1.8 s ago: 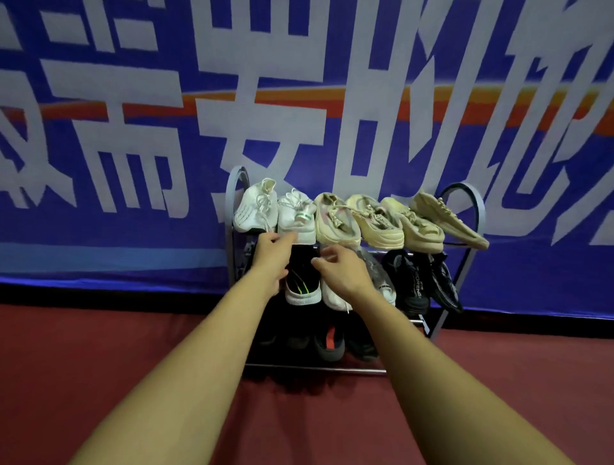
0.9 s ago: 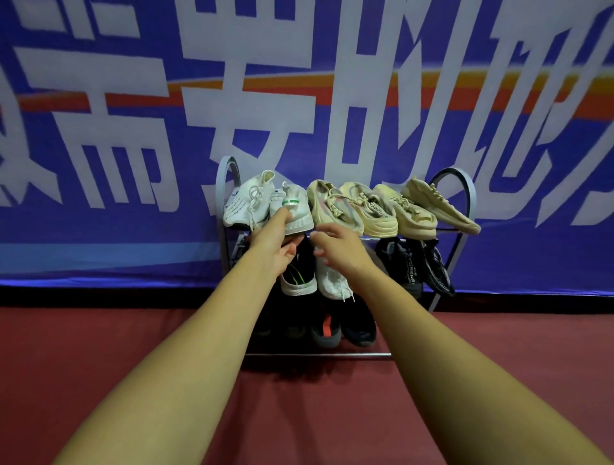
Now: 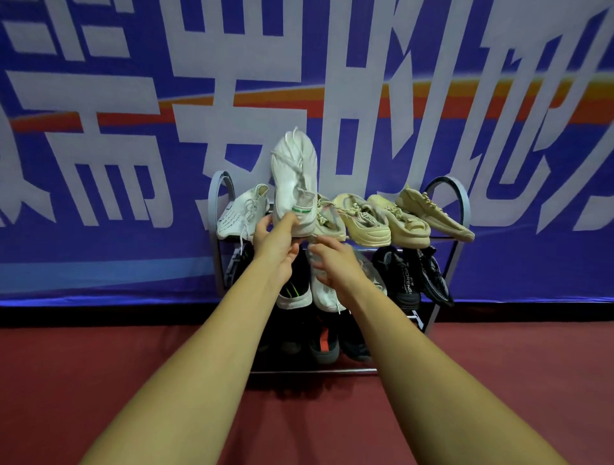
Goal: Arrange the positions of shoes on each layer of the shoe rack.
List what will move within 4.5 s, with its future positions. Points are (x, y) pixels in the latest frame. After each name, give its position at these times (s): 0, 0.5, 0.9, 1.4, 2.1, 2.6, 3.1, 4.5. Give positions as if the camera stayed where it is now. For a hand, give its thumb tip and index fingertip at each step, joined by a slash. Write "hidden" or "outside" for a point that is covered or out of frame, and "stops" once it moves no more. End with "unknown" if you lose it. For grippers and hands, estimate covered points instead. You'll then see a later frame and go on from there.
white knit sneaker: (295, 182) (311, 205) (300, 229) (308, 219) (298, 218) (302, 215) (281, 215) (286, 216)
left hand: (297, 216)/(285, 210) (254, 241)/(260, 237) (243, 236)/(251, 241) (297, 220)/(272, 226) (291, 208)/(269, 215) (302, 228)/(297, 230) (274, 243)/(268, 228) (373, 246)/(360, 240)
right hand: (310, 248)/(309, 239) (332, 216)/(327, 220) (342, 215)/(333, 230) (338, 235)/(338, 240) (349, 240)/(344, 243) (312, 240)/(312, 239) (288, 240)/(296, 242) (372, 254)/(368, 255)

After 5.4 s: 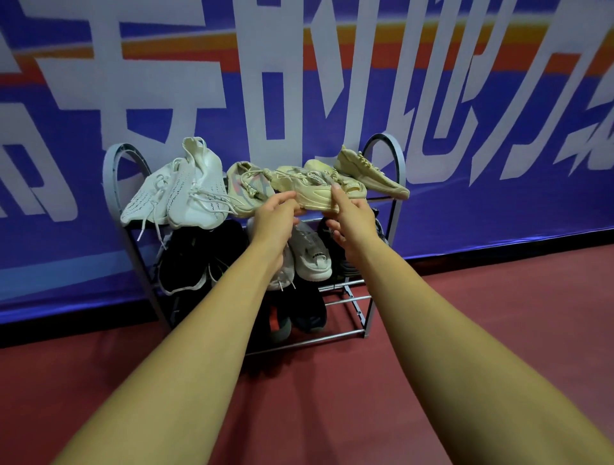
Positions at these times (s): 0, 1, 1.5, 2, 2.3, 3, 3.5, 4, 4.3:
beige sneaker with pink and grey stripes: (306, 189) (308, 176) (300, 191) (281, 187) (271, 190) (262, 186) (273, 167) (302, 176) (302, 183)
left hand: (297, 207)/(303, 194) (289, 192)/(289, 194) (276, 188)/(272, 193) (259, 182)/(258, 190) (254, 178)/(242, 192) (280, 187)/(236, 189) (300, 187)/(267, 173) (310, 199)/(303, 195) (311, 192)/(293, 200)
right hand: (333, 184)/(335, 203) (322, 182)/(315, 188) (325, 177)/(310, 197) (309, 184)/(303, 197) (320, 196)/(316, 204) (326, 186)/(293, 220) (320, 212)/(315, 210) (315, 211)/(321, 203) (313, 200)/(321, 199)

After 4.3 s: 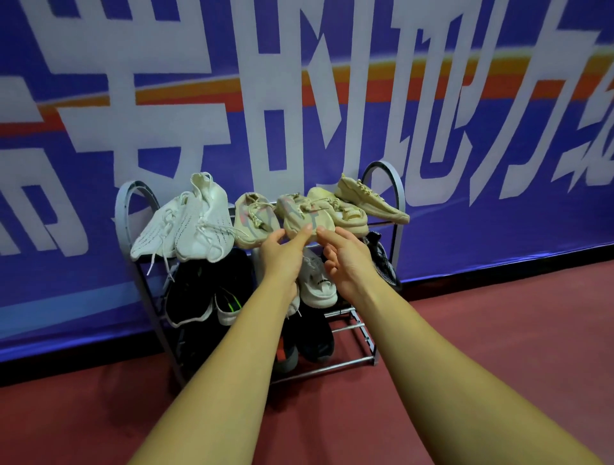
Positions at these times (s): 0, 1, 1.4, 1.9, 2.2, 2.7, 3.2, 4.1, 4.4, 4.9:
beige sneaker with yellow-green toe: (341, 211) (341, 211) (338, 211) (324, 196) (299, 199) (287, 222) (308, 219) (309, 216) (313, 210) (324, 207)
left hand: (313, 221)/(296, 230) (314, 229)/(289, 219) (304, 241)/(292, 226) (304, 237)/(295, 225) (292, 216)/(281, 219) (271, 222)/(274, 229) (287, 219)/(294, 228) (264, 234)/(270, 229) (296, 220)/(284, 216) (313, 218)/(308, 215)
right hand: (315, 230)/(323, 227) (325, 230)/(323, 240) (347, 218)/(343, 234) (342, 213)/(333, 221) (347, 220)/(333, 229) (358, 210)/(340, 226) (340, 220)/(337, 224) (327, 216)/(329, 219) (326, 214)/(331, 217) (345, 210)/(341, 218)

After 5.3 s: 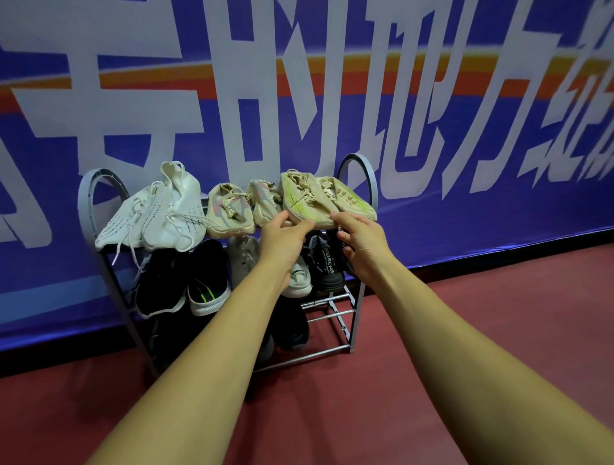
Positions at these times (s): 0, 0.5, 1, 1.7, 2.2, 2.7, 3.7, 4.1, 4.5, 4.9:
black sneaker with white sole and green stripe: (208, 277) (208, 277) (208, 277) (208, 277) (208, 277) (192, 279) (180, 291) (177, 295) (206, 293) (204, 291)
left hand: (310, 220)/(302, 210) (316, 218)/(298, 209) (314, 224)/(299, 203) (276, 247)/(276, 223) (211, 278)/(209, 266) (199, 303)/(195, 297) (197, 286)/(188, 281) (177, 303)/(176, 299) (198, 284)/(193, 295) (181, 293)/(175, 295)
right hand: (331, 215)/(331, 215) (336, 210)/(335, 215) (336, 207)/(335, 210) (302, 235)/(304, 241) (234, 258)/(241, 266) (202, 295)/(222, 296) (209, 292)/(214, 297) (228, 274)/(232, 289) (232, 283)/(239, 286) (253, 277)/(251, 285)

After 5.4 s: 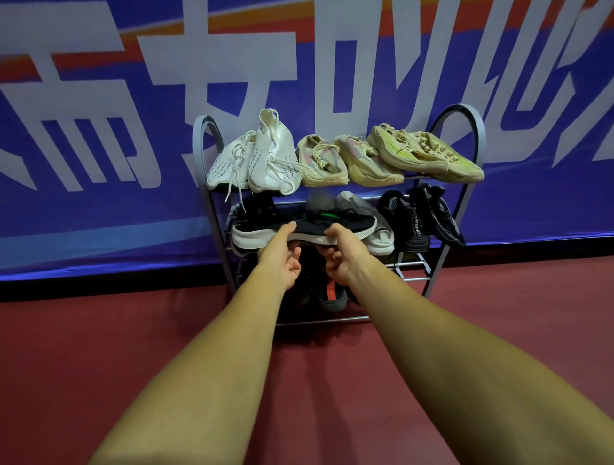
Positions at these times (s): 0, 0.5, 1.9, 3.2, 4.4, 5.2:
black sneaker with white sole and green stripe: (303, 229) (287, 234) (297, 229) (297, 222) stops
left hand: (300, 225)/(295, 234) (285, 232)/(278, 239) (291, 252)/(285, 246) (301, 243)/(279, 233) (374, 236)/(371, 231) (370, 244)/(365, 234)
right hand: (321, 236)/(325, 239) (349, 229)/(350, 237) (312, 252)/(320, 245) (309, 251)/(313, 241) (383, 253)/(387, 260) (384, 246)/(387, 248)

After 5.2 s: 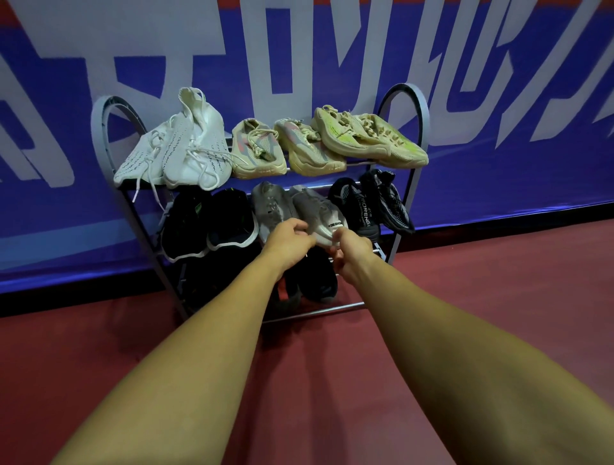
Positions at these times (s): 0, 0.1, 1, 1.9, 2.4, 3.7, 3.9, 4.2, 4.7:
white and grey laced sneaker: (319, 215) (321, 217) (335, 213) (282, 221) (299, 217) (299, 219) (305, 217) (307, 214) (315, 216)
left hand: (316, 239)/(311, 227) (310, 240)/(307, 229) (311, 228)/(311, 232) (289, 219)/(287, 227) (258, 218)/(262, 226) (282, 242)/(273, 238) (292, 239)/(286, 235) (303, 245)/(295, 230) (322, 242)/(303, 229)
right hand: (332, 239)/(335, 241) (336, 241)/(337, 242) (354, 245)/(356, 246) (331, 219)/(328, 234) (359, 211)/(351, 228) (317, 221)/(315, 229) (320, 228)/(317, 236) (314, 241)/(314, 233) (326, 243)/(333, 235)

